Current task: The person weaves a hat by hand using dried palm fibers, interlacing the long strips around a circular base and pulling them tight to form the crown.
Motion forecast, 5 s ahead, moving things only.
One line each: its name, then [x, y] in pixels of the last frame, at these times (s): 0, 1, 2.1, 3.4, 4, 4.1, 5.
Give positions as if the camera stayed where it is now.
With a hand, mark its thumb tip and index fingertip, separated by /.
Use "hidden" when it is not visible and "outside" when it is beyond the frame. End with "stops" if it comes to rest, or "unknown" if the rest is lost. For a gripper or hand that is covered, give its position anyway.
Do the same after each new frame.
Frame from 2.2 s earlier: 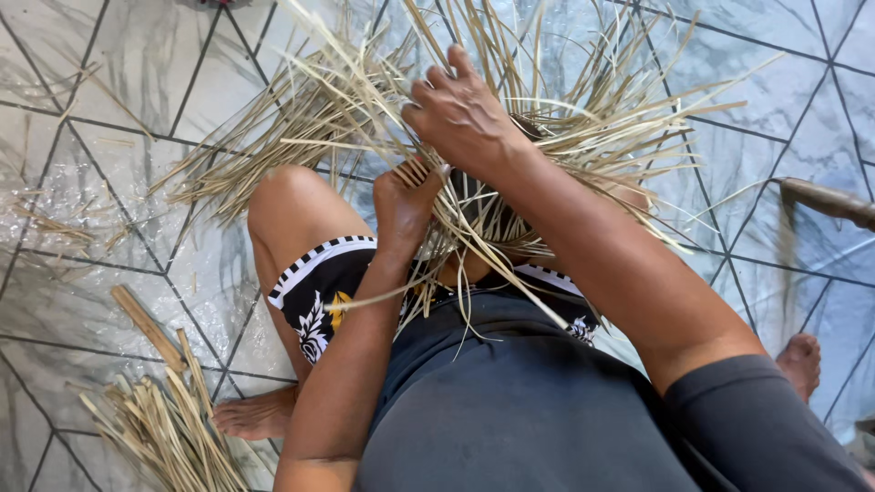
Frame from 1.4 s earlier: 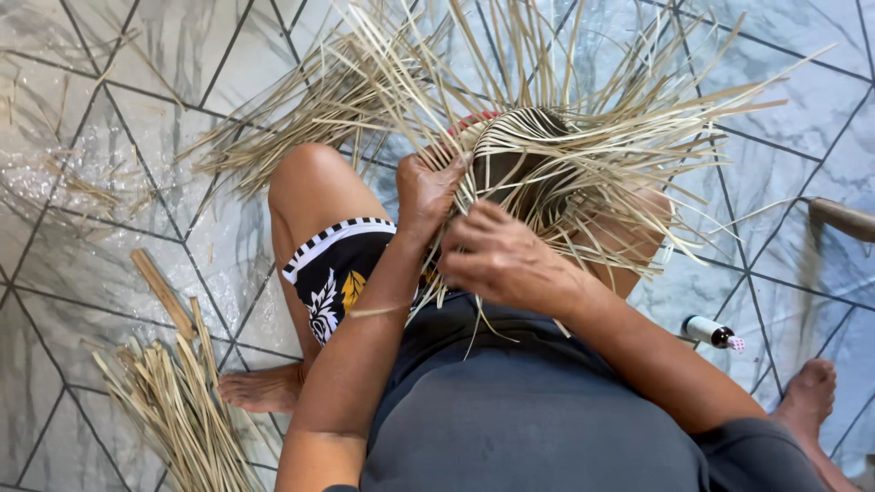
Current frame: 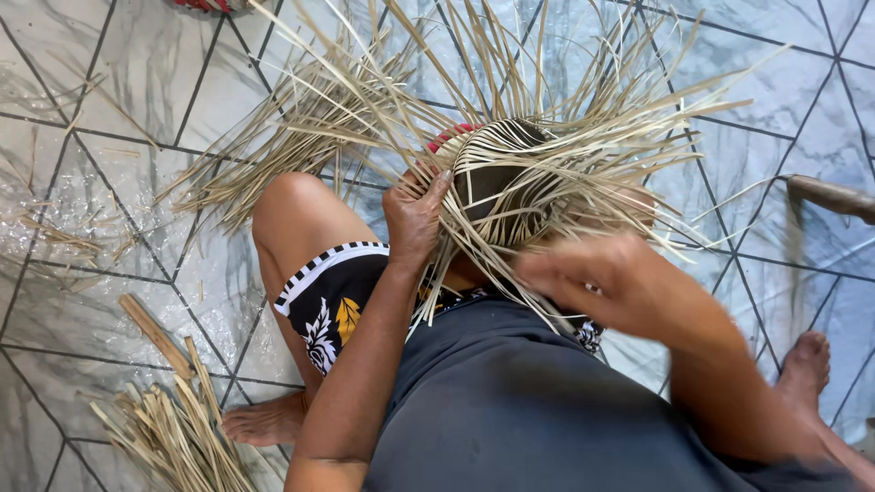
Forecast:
partly woven palm fiber hat: [498, 180] [494, 182] [497, 181] [482, 186] stops
left hand: [447, 173]/[445, 163] [443, 172]/[440, 168] [410, 198]/[410, 199] [421, 196]/[421, 200] [421, 197]/[424, 198] [422, 197]/[423, 197] [424, 188]/[417, 195]
right hand: [536, 288]/[514, 273] [451, 175]/[449, 169] [415, 176]/[413, 174] [443, 215]/[422, 168] [432, 209]/[421, 186] [434, 204]/[419, 192] [412, 194]/[414, 184]

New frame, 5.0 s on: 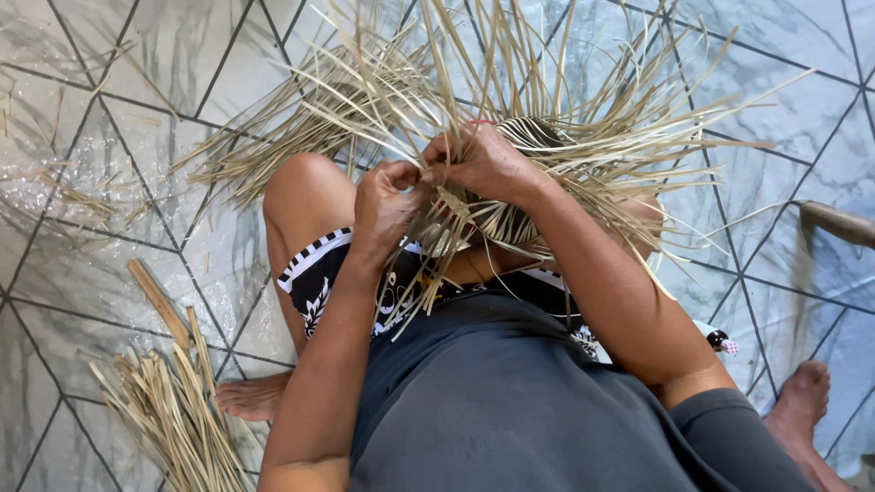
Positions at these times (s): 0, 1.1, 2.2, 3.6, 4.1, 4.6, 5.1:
left hand: [437, 176]/[429, 182] [423, 180]/[432, 186] [426, 179]/[435, 184] [450, 168]/[455, 181] [444, 171]/[448, 166] [447, 162]/[447, 163] [456, 163]/[458, 180]
right hand: [424, 180]/[427, 171] [411, 152]/[425, 158] [409, 154]/[409, 152] [459, 191]/[459, 193] [440, 145]/[443, 142] [447, 159]/[451, 154] [441, 140]/[434, 131]

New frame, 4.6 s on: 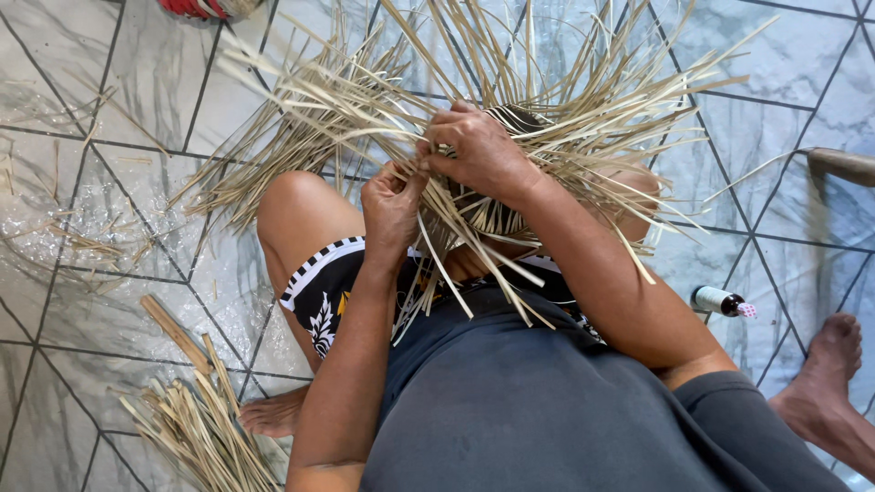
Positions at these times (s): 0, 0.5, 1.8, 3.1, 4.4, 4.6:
left hand: [425, 165]/[425, 166] [433, 165]/[438, 182] [440, 165]/[432, 185] [436, 163]/[430, 163] [440, 155]/[440, 160] [443, 150]/[444, 153]
right hand: [424, 162]/[428, 156] [415, 143]/[408, 136] [401, 138]/[415, 141] [474, 230]/[464, 231] [402, 68]/[421, 67] [438, 146]/[438, 141]

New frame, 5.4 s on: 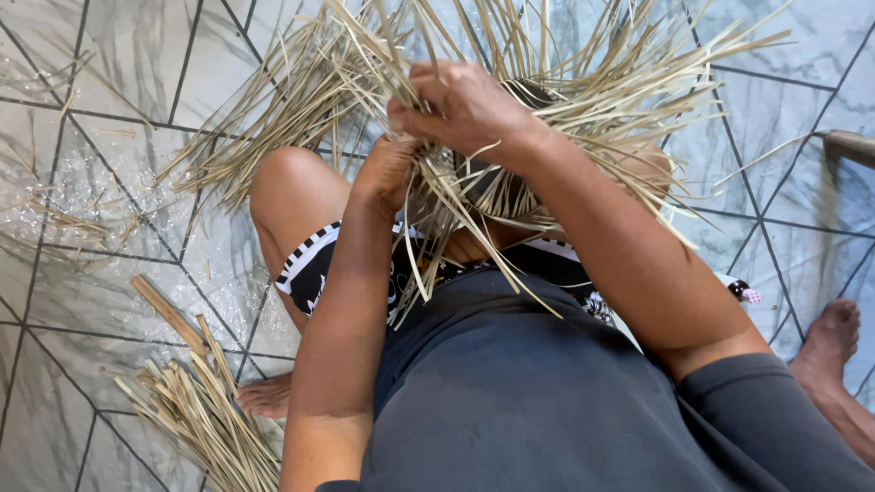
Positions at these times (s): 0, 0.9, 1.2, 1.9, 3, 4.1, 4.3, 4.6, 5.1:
partly woven palm fiber hat: [492, 150] [499, 148] [505, 148] [511, 154] [491, 148] [475, 148] [482, 147] [470, 151] [470, 155]
left hand: [437, 131]/[431, 133] [429, 134]/[420, 137] [469, 132]/[453, 124] [475, 136]/[456, 125] [411, 149]/[436, 191] [439, 153]/[435, 156] [439, 165]/[437, 170] [440, 154]/[436, 139] [410, 150]/[414, 160]
right hand: [391, 118]/[404, 111] [483, 278]/[477, 263] [551, 324]/[495, 271] [568, 142]/[572, 129] [574, 135]/[590, 104] [451, 137]/[441, 139] [447, 140]/[435, 144] [440, 156]/[433, 147] [403, 152]/[386, 153]

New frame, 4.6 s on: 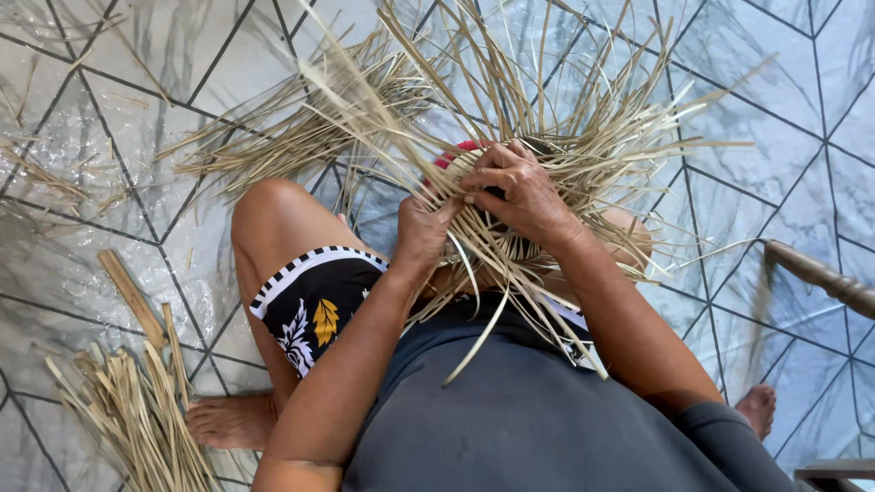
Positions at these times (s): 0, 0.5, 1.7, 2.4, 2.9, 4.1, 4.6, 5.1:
left hand: [473, 195]/[469, 180] [439, 184]/[437, 193] [436, 224]/[433, 218] [434, 228]/[438, 218] [441, 230]/[440, 220] [443, 224]/[440, 230] [448, 213]/[453, 229] [447, 209]/[453, 215]
right hand: [469, 196]/[463, 187] [453, 190]/[438, 187] [473, 230]/[468, 190] [488, 219]/[450, 193] [443, 227]/[441, 222] [413, 199]/[403, 182] [457, 245]/[464, 239] [444, 209]/[461, 203]

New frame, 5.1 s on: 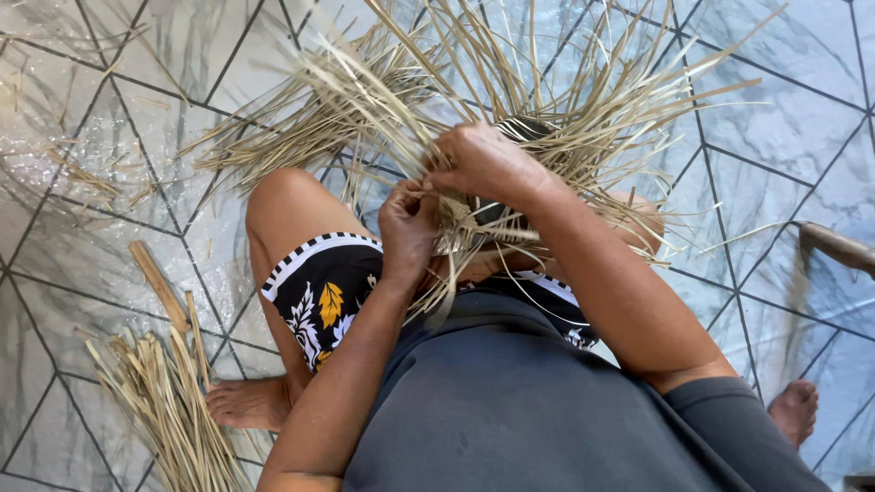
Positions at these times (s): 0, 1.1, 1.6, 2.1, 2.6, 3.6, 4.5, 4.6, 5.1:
left hand: [436, 189]/[443, 195] [438, 184]/[442, 194] [446, 182]/[445, 204] [445, 186]/[446, 199] [454, 179]/[449, 198] [448, 181]/[451, 181] stops
right hand: [431, 188]/[449, 183] [437, 183]/[453, 184] [431, 163]/[443, 168] [453, 197]/[455, 193] [431, 147]/[424, 148] [440, 135]/[443, 144] [488, 186]/[478, 190] [495, 160]/[489, 160] [483, 165]/[458, 153]

